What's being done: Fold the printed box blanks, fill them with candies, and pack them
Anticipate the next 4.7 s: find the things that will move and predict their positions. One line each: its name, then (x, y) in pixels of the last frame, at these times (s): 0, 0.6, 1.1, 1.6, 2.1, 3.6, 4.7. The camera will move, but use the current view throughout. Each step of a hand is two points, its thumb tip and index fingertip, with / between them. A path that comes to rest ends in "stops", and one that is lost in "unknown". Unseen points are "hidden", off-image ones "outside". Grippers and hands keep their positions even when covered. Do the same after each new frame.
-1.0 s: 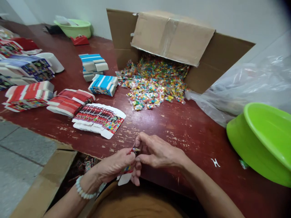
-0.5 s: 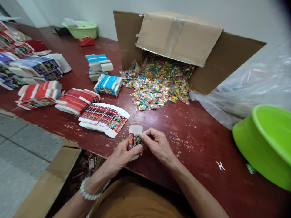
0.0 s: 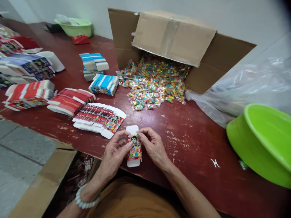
red printed candy box: (134, 148) (134, 153) (132, 150) (131, 150) (120, 159) (126, 151) (126, 153)
left hand: (135, 142)/(130, 135) (135, 138)/(135, 138) (129, 133)/(139, 146) (133, 135)/(135, 131) (119, 157)/(119, 146) (129, 136)/(134, 141) (124, 131)/(136, 140)
right hand: (138, 134)/(138, 135) (139, 137)/(139, 139) (136, 136)/(136, 137) (134, 131)/(133, 134) (142, 114)/(139, 114) (136, 135)/(139, 123) (131, 140)/(131, 144)

